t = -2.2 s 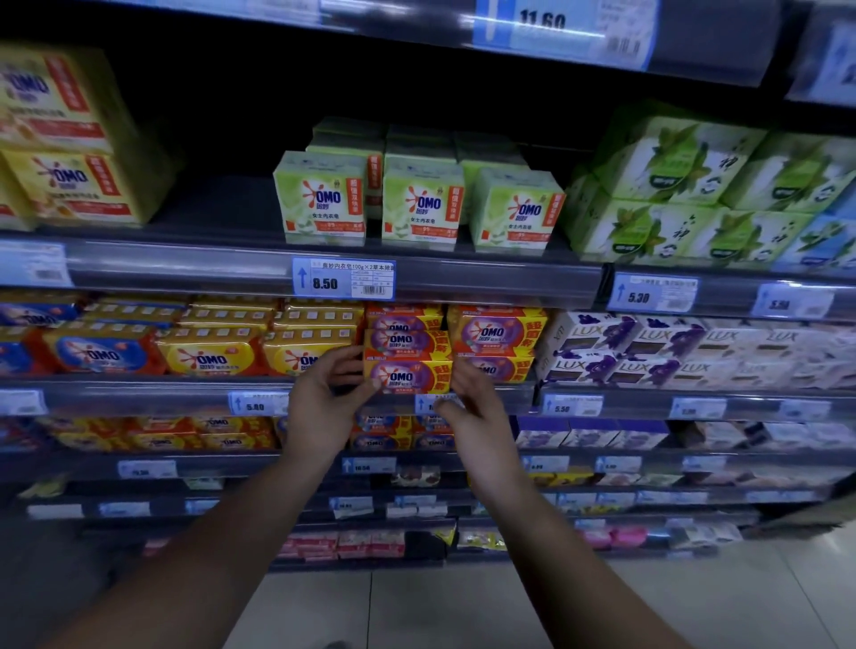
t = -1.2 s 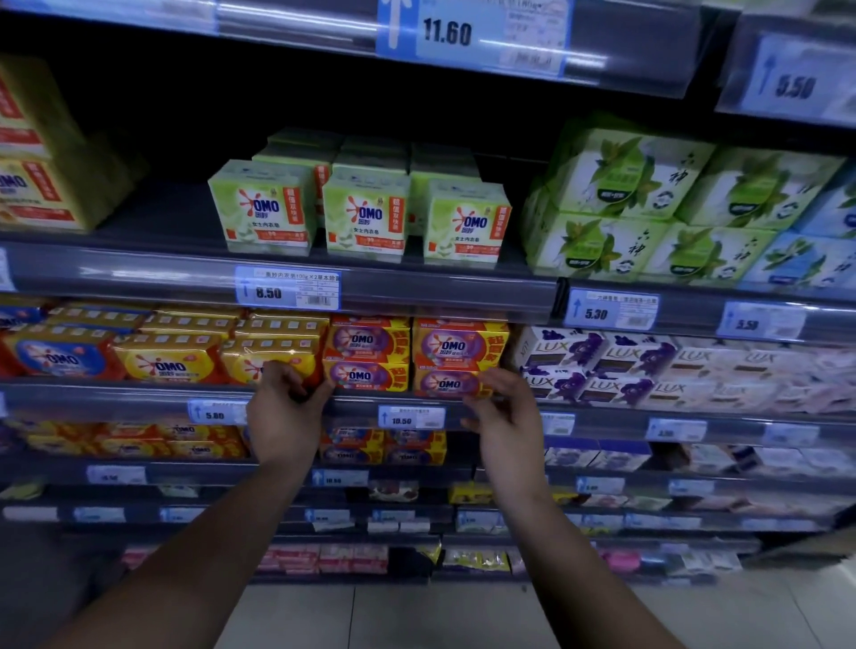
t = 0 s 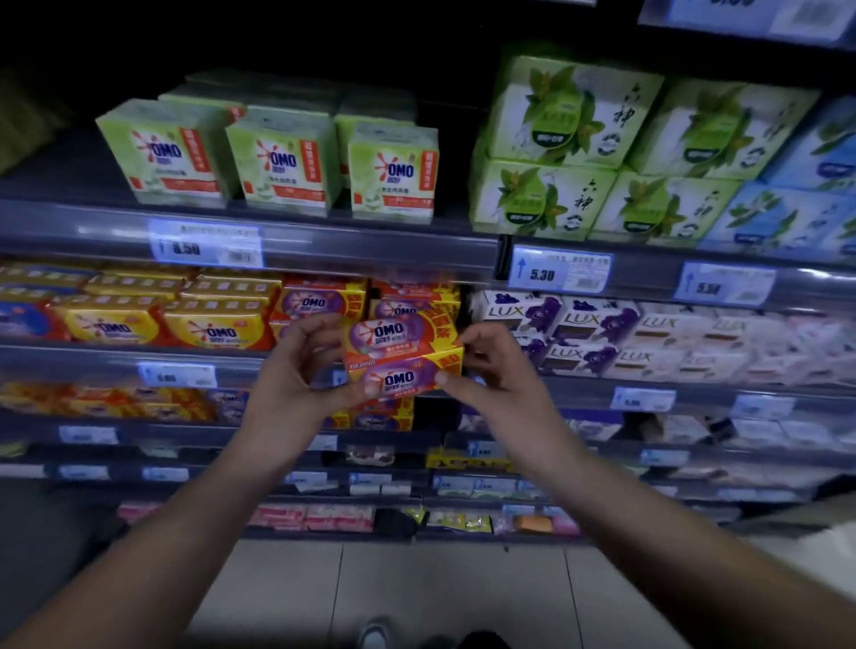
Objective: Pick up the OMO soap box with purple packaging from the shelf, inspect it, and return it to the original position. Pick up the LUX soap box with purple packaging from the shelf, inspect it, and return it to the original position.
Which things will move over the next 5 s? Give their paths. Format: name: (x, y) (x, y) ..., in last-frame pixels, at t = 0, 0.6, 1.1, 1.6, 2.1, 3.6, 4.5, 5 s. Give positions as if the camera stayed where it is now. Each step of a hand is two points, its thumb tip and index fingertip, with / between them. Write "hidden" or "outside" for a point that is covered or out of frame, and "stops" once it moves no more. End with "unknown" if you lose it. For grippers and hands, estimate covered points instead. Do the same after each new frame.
orange and purple OMO soap pack: (401, 353) (435, 335) (426, 341) (415, 343) (406, 326) stops
purple LUX soap box: (516, 312) (516, 312) (516, 312) (516, 312) (516, 312) (550, 350) (540, 342) (533, 339)
left hand: (376, 389)/(351, 329) (408, 351)/(390, 302) (404, 372)/(381, 313) (376, 328)/(369, 315) (380, 326)/(358, 295) (538, 358)/(497, 329) (516, 375)/(509, 317) (509, 366)/(500, 332)
right hand: (438, 376)/(458, 349) (469, 356)/(484, 331) (470, 362)/(477, 302) (465, 340)/(462, 334) (433, 351)/(454, 297) (590, 353)/(593, 335) (587, 369)/(590, 336) (576, 371)/(581, 340)

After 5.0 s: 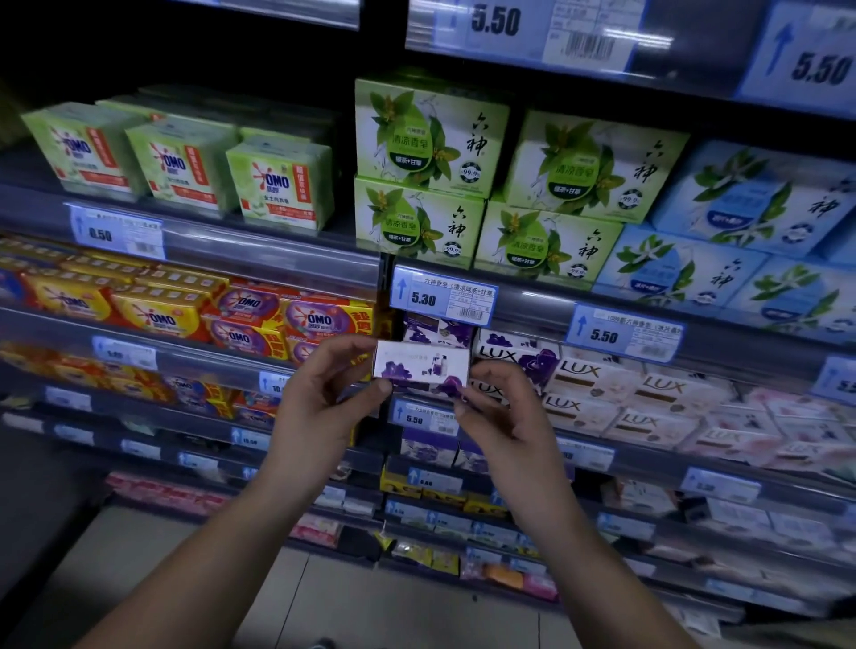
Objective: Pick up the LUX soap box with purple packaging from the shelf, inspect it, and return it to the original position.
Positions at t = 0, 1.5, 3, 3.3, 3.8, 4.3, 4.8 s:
purple LUX soap box: (421, 365) (427, 336) stops
purple LUX soap box: (516, 355) (509, 366) (614, 430) (594, 421) (546, 397) (519, 362) (517, 360)
left hand: (386, 389)/(379, 351) (501, 394)/(472, 339) (571, 482)/(543, 394) (553, 451)/(525, 391) (498, 407)/(483, 394) (477, 380)/(467, 362) (476, 367)/(460, 375)
right hand: (459, 405)/(466, 373) (541, 422)/(559, 371) (639, 467)/(666, 438) (642, 423)/(625, 414) (590, 436)/(577, 394) (533, 437)/(546, 380) (535, 445)/(545, 387)

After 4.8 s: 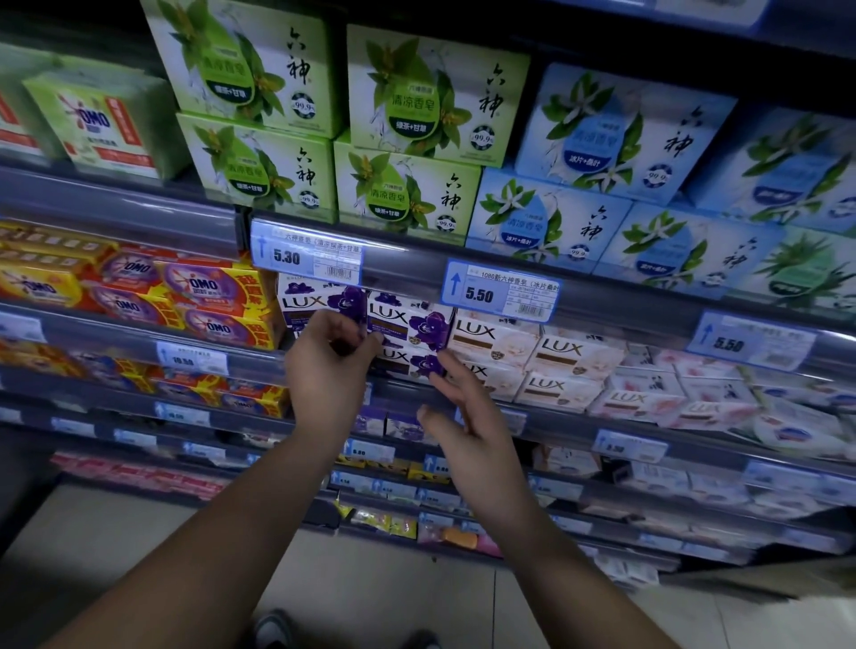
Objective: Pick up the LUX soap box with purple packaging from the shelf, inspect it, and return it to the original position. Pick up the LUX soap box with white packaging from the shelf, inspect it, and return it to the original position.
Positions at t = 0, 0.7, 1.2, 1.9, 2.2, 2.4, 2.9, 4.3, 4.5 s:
white LUX soap box: (494, 337) (494, 337) (494, 337) (498, 340) (499, 353) (500, 361) (531, 402) (522, 390) (520, 412)
left hand: (376, 332)/(357, 340) (306, 325)/(282, 297) (379, 366)/(386, 341) (498, 391)/(504, 340) (485, 394)/(462, 344) (482, 389)/(460, 350) (510, 398)/(481, 379) (466, 408)/(463, 368) (482, 424)/(482, 374)
right hand: (426, 410)/(440, 351) (418, 401)/(435, 343) (482, 410)/(489, 371) (519, 410)/(528, 365) (526, 411)/(544, 357) (529, 410)/(553, 351) (566, 408)/(569, 392) (538, 429)/(572, 369) (540, 443)/(571, 369)

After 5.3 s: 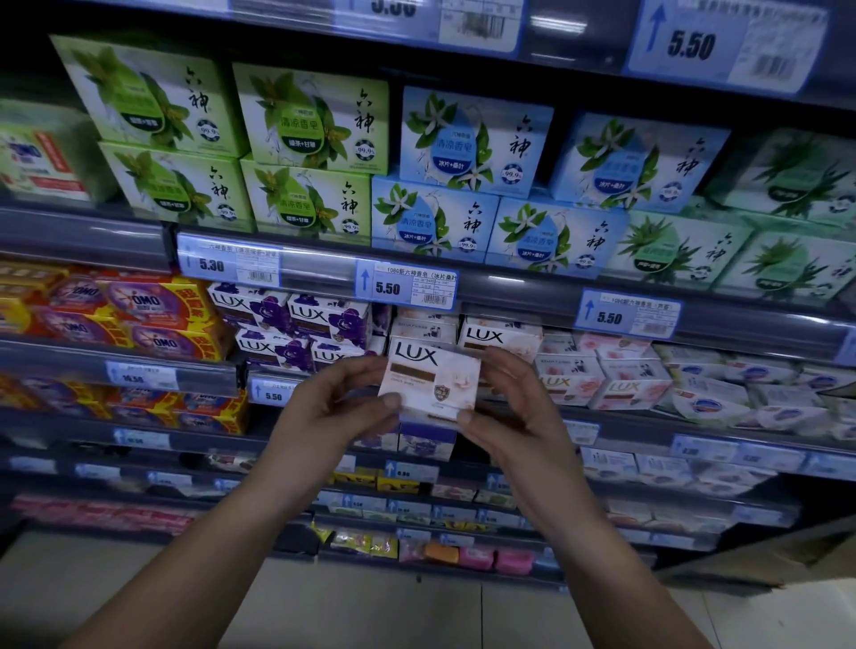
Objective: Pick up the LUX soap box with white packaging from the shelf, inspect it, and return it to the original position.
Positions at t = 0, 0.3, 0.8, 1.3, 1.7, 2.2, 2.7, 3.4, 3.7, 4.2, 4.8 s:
white LUX soap box: (431, 379) (417, 365) (413, 337) (418, 331) stops
white LUX soap box: (499, 339) (499, 339) (499, 339) (499, 339) (502, 344) (531, 391) (557, 419) (625, 394) (631, 406) (607, 400) (530, 351)
left hand: (390, 403)/(388, 361) (390, 382)/(378, 347) (380, 363)/(375, 338) (403, 373)/(404, 346) (485, 385)/(460, 333) (501, 397)/(486, 363) (516, 417)/(507, 387) (577, 411)/(572, 389) (568, 406)/(585, 391) (608, 423)/(551, 357) (492, 368)/(485, 342)
right hand: (461, 415)/(476, 358) (457, 388)/(460, 348) (438, 403)/(452, 340) (503, 396)/(505, 365) (523, 380)/(535, 337) (562, 389)/(560, 376) (591, 418)/(594, 408) (666, 409)/(672, 379) (654, 424)/(671, 378) (611, 415)/(614, 396) (562, 383)/(571, 341)

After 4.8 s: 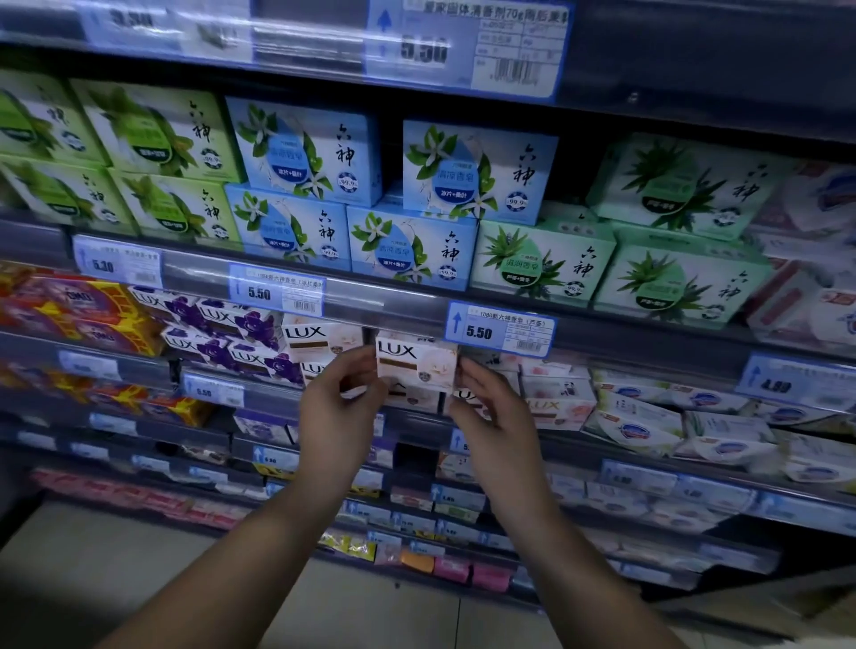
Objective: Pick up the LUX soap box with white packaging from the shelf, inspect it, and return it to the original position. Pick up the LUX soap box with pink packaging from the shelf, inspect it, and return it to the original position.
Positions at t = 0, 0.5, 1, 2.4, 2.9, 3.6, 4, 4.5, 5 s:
pink LUX soap box: (482, 390) (482, 390) (482, 390) (529, 410) (538, 414) (521, 412) (516, 438) (485, 397) (486, 393)
left hand: (384, 378)/(380, 351) (373, 383)/(366, 356) (456, 442)/(443, 401) (492, 426)/(492, 381) (514, 438)/(493, 374) (486, 433)/(473, 386) (483, 439)/(473, 421) (448, 409)/(444, 386) (455, 437)/(460, 406)
right hand: (449, 397)/(455, 354) (428, 399)/(444, 347) (527, 445)/(522, 411) (544, 436)/(569, 404) (582, 411)/(577, 411) (572, 442)/(576, 400) (564, 434)/(557, 428) (501, 440)/(517, 391) (510, 447)/(517, 396)

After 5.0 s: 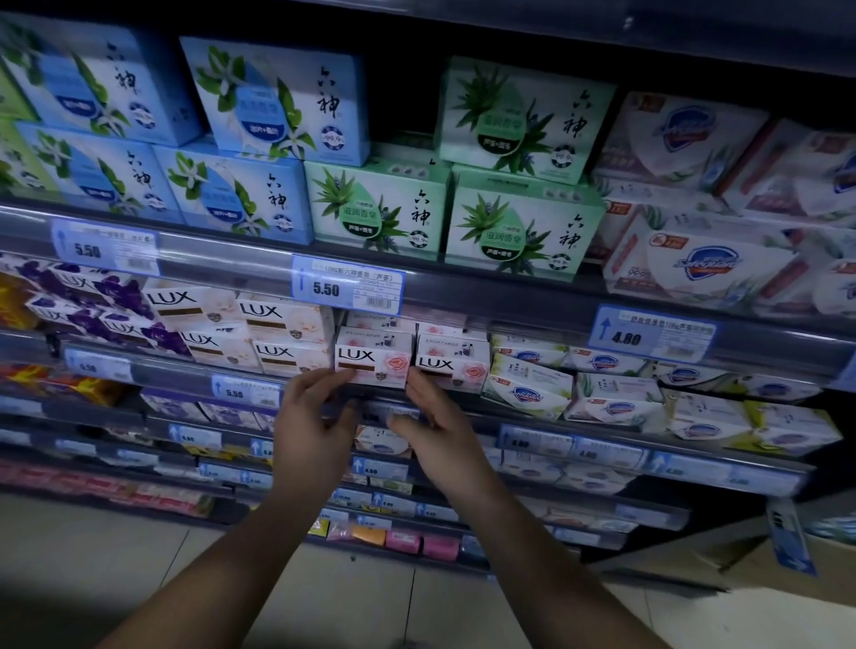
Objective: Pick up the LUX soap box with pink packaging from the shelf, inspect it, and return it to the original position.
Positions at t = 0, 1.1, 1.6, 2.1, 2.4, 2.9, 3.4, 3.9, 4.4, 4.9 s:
pink LUX soap box: (452, 361) (455, 362) (456, 359) (462, 354) (466, 382) (460, 396) (464, 402) (518, 396) (478, 390) (450, 360)
left hand: (343, 405)/(351, 374) (444, 388)/(440, 341) (443, 403)/(411, 361) (428, 383)/(415, 362) (429, 385)/(414, 374) (400, 393)/(411, 384) (418, 423)/(405, 369) (495, 407)/(456, 353) (427, 399)/(434, 376) (410, 374)/(402, 353)
right hand: (391, 413)/(408, 361) (487, 384)/(487, 346) (482, 376)/(487, 342) (497, 379)/(501, 344) (496, 388)/(510, 351) (505, 401)/(496, 391) (505, 427)/(512, 388) (538, 412)/(532, 391) (502, 399)/(517, 376) (479, 406)/(491, 361)

